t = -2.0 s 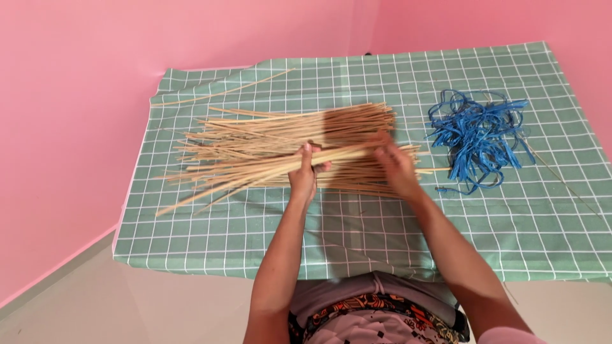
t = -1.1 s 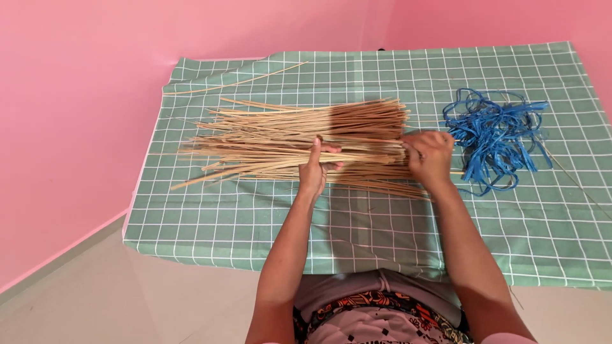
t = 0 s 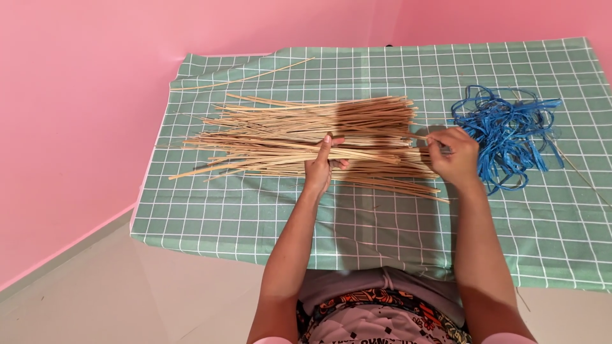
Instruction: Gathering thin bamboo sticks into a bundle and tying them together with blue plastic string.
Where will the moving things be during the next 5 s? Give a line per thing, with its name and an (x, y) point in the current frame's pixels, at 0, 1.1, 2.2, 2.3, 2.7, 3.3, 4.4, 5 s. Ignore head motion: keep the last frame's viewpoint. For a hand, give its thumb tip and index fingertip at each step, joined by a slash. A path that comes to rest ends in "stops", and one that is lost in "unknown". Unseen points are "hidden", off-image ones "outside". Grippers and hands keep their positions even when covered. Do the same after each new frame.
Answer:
left hand: (325, 137)/(340, 139) (316, 135)/(327, 142) (330, 138)/(339, 143) (331, 139)/(340, 142) (341, 142)/(344, 133) (307, 136)/(317, 139) (315, 136)/(323, 140) (316, 136)/(324, 140)
right hand: (430, 139)/(426, 139) (412, 133)/(411, 132) (420, 135)/(418, 138) (428, 132)/(424, 134) (403, 145)/(396, 149) (429, 128)/(443, 122) (437, 123)/(442, 123) (428, 137)/(428, 125)

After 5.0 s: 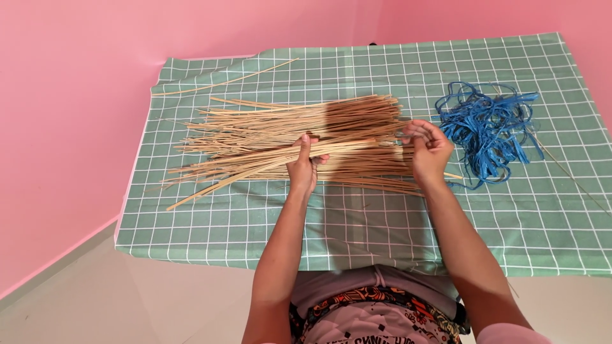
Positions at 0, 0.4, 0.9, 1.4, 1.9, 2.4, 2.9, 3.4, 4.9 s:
left hand: (303, 138)/(311, 141) (304, 136)/(313, 139) (299, 136)/(310, 140) (300, 136)/(311, 139) (301, 136)/(312, 139) (300, 136)/(312, 140) (317, 140)/(324, 133) (305, 136)/(315, 140) (308, 139)/(315, 144)
right hand: (414, 133)/(414, 121) (389, 152)/(378, 137) (398, 140)/(416, 121) (383, 149)/(394, 127) (380, 147)/(382, 132) (386, 141)/(382, 142) (400, 141)/(382, 142) (394, 130)/(412, 115) (402, 137)/(406, 117)

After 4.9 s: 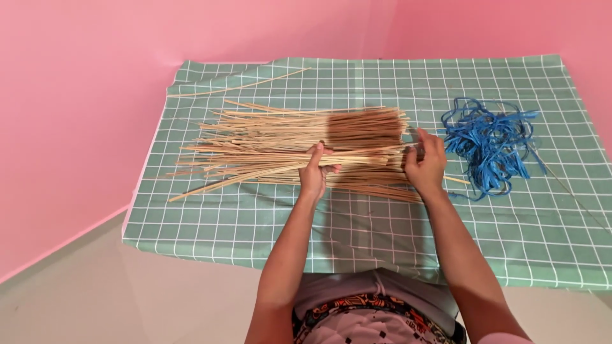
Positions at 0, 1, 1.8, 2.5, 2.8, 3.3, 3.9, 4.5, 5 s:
left hand: (318, 144)/(324, 150) (320, 146)/(324, 151) (311, 143)/(320, 150) (313, 141)/(324, 150) (312, 140)/(324, 149) (315, 139)/(328, 149) (320, 140)/(332, 150) (324, 143)/(330, 135) (318, 140)/(328, 142)
right hand: (410, 147)/(415, 129) (410, 150)/(416, 128) (429, 149)/(434, 127) (405, 142)/(402, 131) (402, 144)/(400, 133) (394, 148)/(387, 139) (384, 135)/(384, 134) (397, 145)/(390, 153) (398, 143)/(396, 138)

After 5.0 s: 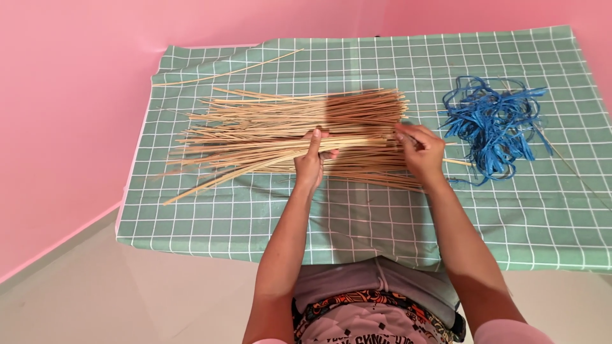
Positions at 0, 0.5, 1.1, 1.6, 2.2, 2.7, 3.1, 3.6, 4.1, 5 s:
flat bamboo stick: hidden hidden hidden hidden hidden hidden hidden hidden (353, 123) (343, 140)
left hand: (314, 132)/(325, 134) (313, 133)/(324, 137) (313, 135)/(324, 139) (316, 135)/(324, 129) (318, 134)/(323, 124) (315, 134)/(325, 137) (317, 135)/(328, 139) (318, 136)/(328, 141) (319, 136)/(329, 138) (326, 139)/(328, 127)
right hand: (397, 133)/(395, 127) (396, 143)/(396, 139) (401, 134)/(404, 137) (441, 121)/(435, 125) (415, 131)/(411, 137) (396, 134)/(391, 133) (399, 129)/(395, 122) (398, 129)/(398, 128) (448, 121)/(448, 118) (419, 131)/(419, 130)

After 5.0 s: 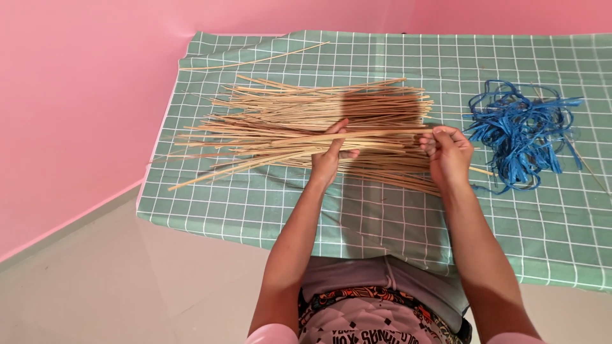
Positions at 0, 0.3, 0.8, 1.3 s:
flat bamboo stick: (358, 135) (354, 136) (319, 140) hidden
left hand: (342, 133)/(344, 120) (343, 135)/(346, 122) (351, 138)/(353, 130) (321, 124)/(332, 133)
right hand: (438, 131)/(438, 130) (439, 128)/(439, 128) (418, 130)/(418, 130) (444, 121)/(445, 109)

